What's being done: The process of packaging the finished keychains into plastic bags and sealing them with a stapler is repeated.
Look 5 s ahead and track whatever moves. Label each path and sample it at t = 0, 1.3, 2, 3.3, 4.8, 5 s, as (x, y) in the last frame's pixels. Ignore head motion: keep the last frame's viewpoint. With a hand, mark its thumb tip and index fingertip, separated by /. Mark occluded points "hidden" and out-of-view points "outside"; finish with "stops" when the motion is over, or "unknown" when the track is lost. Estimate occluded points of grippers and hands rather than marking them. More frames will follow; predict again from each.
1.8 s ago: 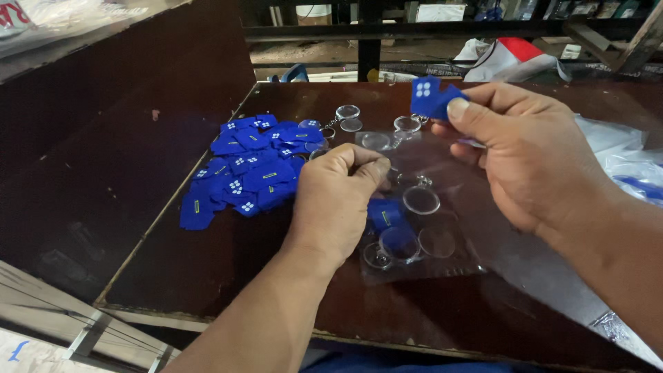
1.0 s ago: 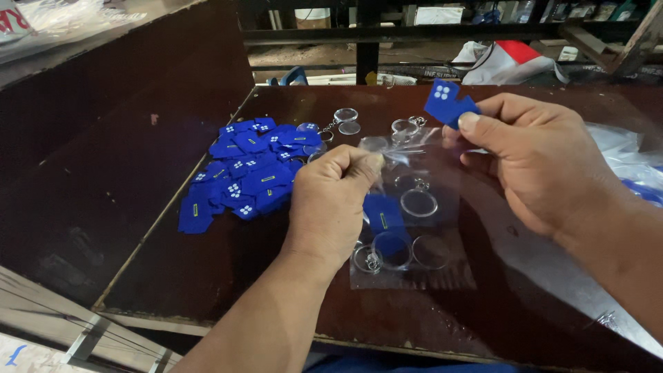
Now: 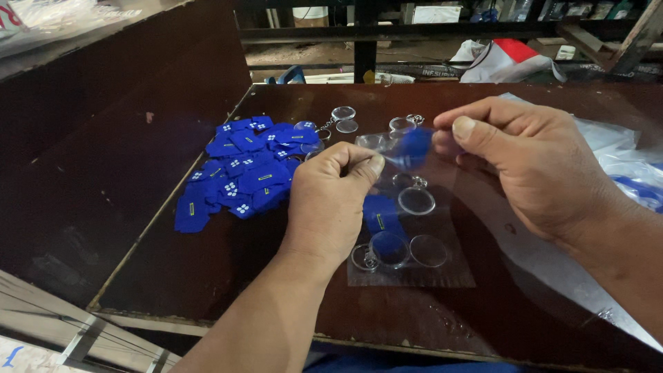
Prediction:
blue fabric cutout with white dots: (413, 146) (420, 141) (423, 136) (427, 173) (421, 193) (420, 199)
clear plastic bag with keychain parts: (408, 212) (411, 152) (431, 133) (431, 168) (426, 185) (422, 191)
left hand: (382, 160)/(385, 166) (305, 124)/(360, 130) (407, 189)/(396, 169) (415, 149)/(412, 177) (402, 159)/(400, 186) (406, 170)/(409, 176)
right hand: (456, 127)/(438, 123) (478, 78)/(465, 101) (460, 154)/(460, 154) (462, 163)/(449, 165) (451, 168)/(445, 172) (455, 170)/(442, 133)

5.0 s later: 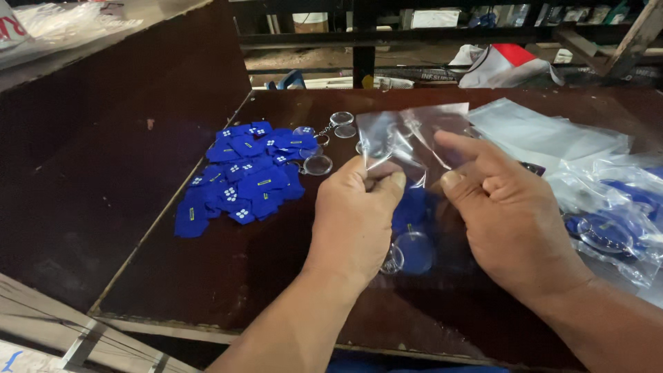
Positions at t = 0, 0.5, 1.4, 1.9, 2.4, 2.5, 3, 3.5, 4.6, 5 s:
blue fabric cutout with white dots: (414, 205) (404, 212) (435, 233) (434, 239) (442, 239) (442, 242) (447, 227) (437, 232) (426, 225) (431, 229)
clear plastic bag with keychain parts: (416, 197) (405, 218) (433, 251) (436, 259) (442, 258) (442, 259) (447, 262) (441, 261) (431, 248) (436, 253)
left hand: (401, 176)/(404, 183) (393, 156)/(401, 178) (403, 204)/(414, 168) (425, 205)/(435, 208) (417, 212)/(430, 202) (416, 213)/(424, 205) (422, 207)/(437, 202) (431, 185)/(422, 200) (407, 195)/(407, 207) (409, 193)/(414, 208)
right hand: (448, 177)/(436, 140) (427, 200)/(396, 177) (438, 176)/(441, 179) (446, 169)/(435, 179) (441, 175)/(438, 186) (435, 183)/(427, 186) (444, 195)/(446, 191) (436, 204)/(429, 167) (434, 184)/(422, 189) (435, 187)/(428, 196)

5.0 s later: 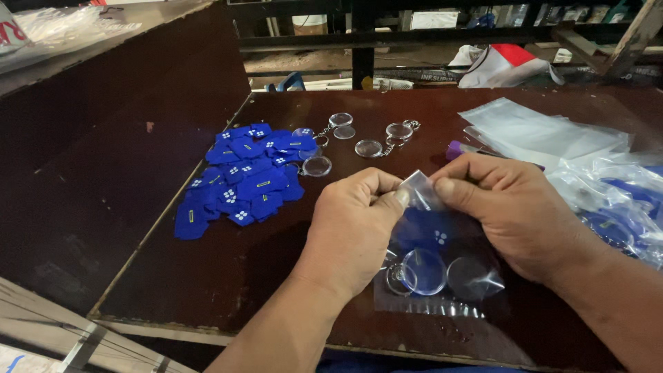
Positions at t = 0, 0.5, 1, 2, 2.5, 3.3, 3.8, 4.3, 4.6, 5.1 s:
blue fabric cutout with white dots: (430, 228) (435, 236) (438, 234) (425, 229) (421, 231) (430, 235) (433, 246) (440, 243) (433, 246) (435, 241)
clear plastic bag with keychain parts: (435, 252) (437, 262) (442, 262) (426, 251) (425, 254) (436, 264) (443, 277) (441, 272) stops
purple and silver stapler: (461, 151) (461, 151) (461, 151) (464, 158) (466, 133) (428, 143) (429, 148) (447, 147) (450, 145) (438, 146)
left hand: (407, 193)/(412, 207) (409, 205)/(421, 200) (427, 193)/(419, 209) (405, 198)/(400, 210) (408, 197)/(407, 212) (413, 202)/(406, 210) (430, 214)/(420, 208) (443, 212)/(412, 231) (432, 213)/(425, 223) (417, 217)/(398, 230)
right hand: (433, 186)/(427, 195) (429, 197)/(422, 192) (452, 199)/(439, 196) (461, 167)/(488, 167) (483, 98)/(448, 121) (449, 103)/(445, 150) (449, 100)/(424, 158) (472, 99)/(446, 158) (483, 100)/(432, 153) (463, 98)/(429, 157)

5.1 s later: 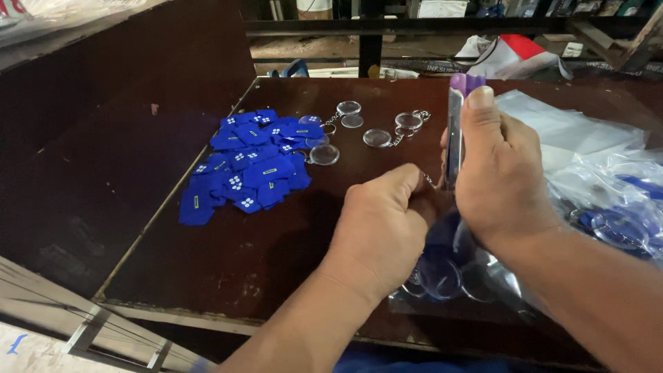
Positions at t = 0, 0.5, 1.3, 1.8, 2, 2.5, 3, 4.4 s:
blue fabric cutout with white dots: (443, 233) (428, 208) (436, 222) (598, 189) stops
clear plastic bag with keychain parts: (448, 264) (435, 229) (437, 245) (592, 210) stops
purple and silver stapler: (458, 135) (510, 124) (488, 204) stops
empty clear plastic bag: hidden hidden hidden hidden hidden (517, 124) (518, 128) (551, 90)
left hand: (428, 209)/(409, 221) (409, 176)/(411, 169) (426, 189)/(432, 183) (413, 169)/(417, 175) (415, 172)/(419, 178) (413, 174)/(417, 186) (438, 198)/(437, 205) (437, 201)/(435, 214)
right hand: (483, 85)/(444, 147) (507, 123)/(503, 157) (442, 187)/(439, 187) (628, 145)/(646, 151) (571, 118)/(563, 115) (529, 140)/(545, 137) (549, 136)/(565, 136) (581, 86)/(612, 75)

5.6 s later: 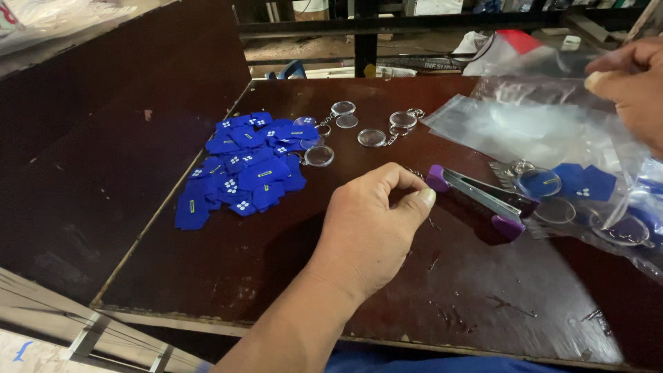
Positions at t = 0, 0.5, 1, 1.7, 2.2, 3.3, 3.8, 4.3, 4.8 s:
purple and silver stapler: (480, 200) (480, 200) (480, 200) (480, 200) (480, 200) (480, 200) (474, 193) (468, 186) (463, 179)
empty clear plastic bag: (549, 93) (497, 76) (430, 176) (397, 237) (393, 261) (385, 239) (388, 240) (388, 239) (397, 242)
clear round keychain: (402, 120) (402, 120) (402, 120) (402, 120) (402, 120) (386, 131) (399, 143) (387, 145) (387, 145)
left hand: (428, 197)/(429, 208) (420, 189)/(418, 159) (398, 140)/(406, 160) (368, 163)/(375, 181) (391, 190)/(387, 211) (362, 170)/(357, 201) (363, 168)/(362, 197) (364, 175)/(370, 191) (362, 174)/(369, 193)
right hand: (589, 76)/(591, 72) (562, 54)/(560, 44) (466, 105)/(470, 106) (415, 163)/(409, 140) (420, 180)/(418, 177) (410, 134)/(421, 138) (419, 131)/(423, 138) (399, 146)/(403, 116) (470, 171)/(476, 162)

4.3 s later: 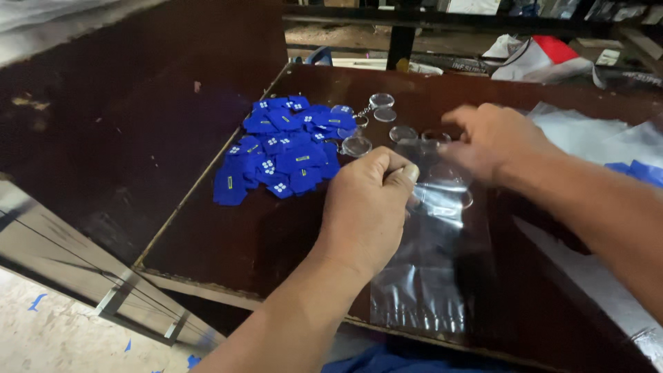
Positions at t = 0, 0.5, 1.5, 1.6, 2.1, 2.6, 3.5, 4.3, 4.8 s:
purple and silver stapler: (525, 196) (520, 188) (556, 198) stops
empty clear plastic bag: (427, 238) (436, 243) (441, 245) (440, 245) (438, 242) (437, 246) (436, 206) (444, 212) (456, 207)
clear round keychain: (435, 139) (435, 139) (435, 139) (435, 139) (435, 139) (435, 144) (507, 93) (504, 102) (490, 125)
left hand: (410, 172)/(415, 189) (408, 171)/(413, 191) (411, 172)/(414, 192) (411, 171)/(413, 193) (411, 172)/(411, 195) (411, 170)/(416, 189) (416, 157)/(426, 153) (430, 152)/(434, 164) (432, 148)/(434, 170)
right hand: (440, 147)/(445, 116) (513, 180)/(517, 172) (567, 178)/(535, 170) (565, 179)/(550, 179) (579, 189)/(553, 172) (433, 157)/(423, 130) (502, 91)/(492, 92) (499, 73)/(491, 86) (479, 97)/(474, 114)

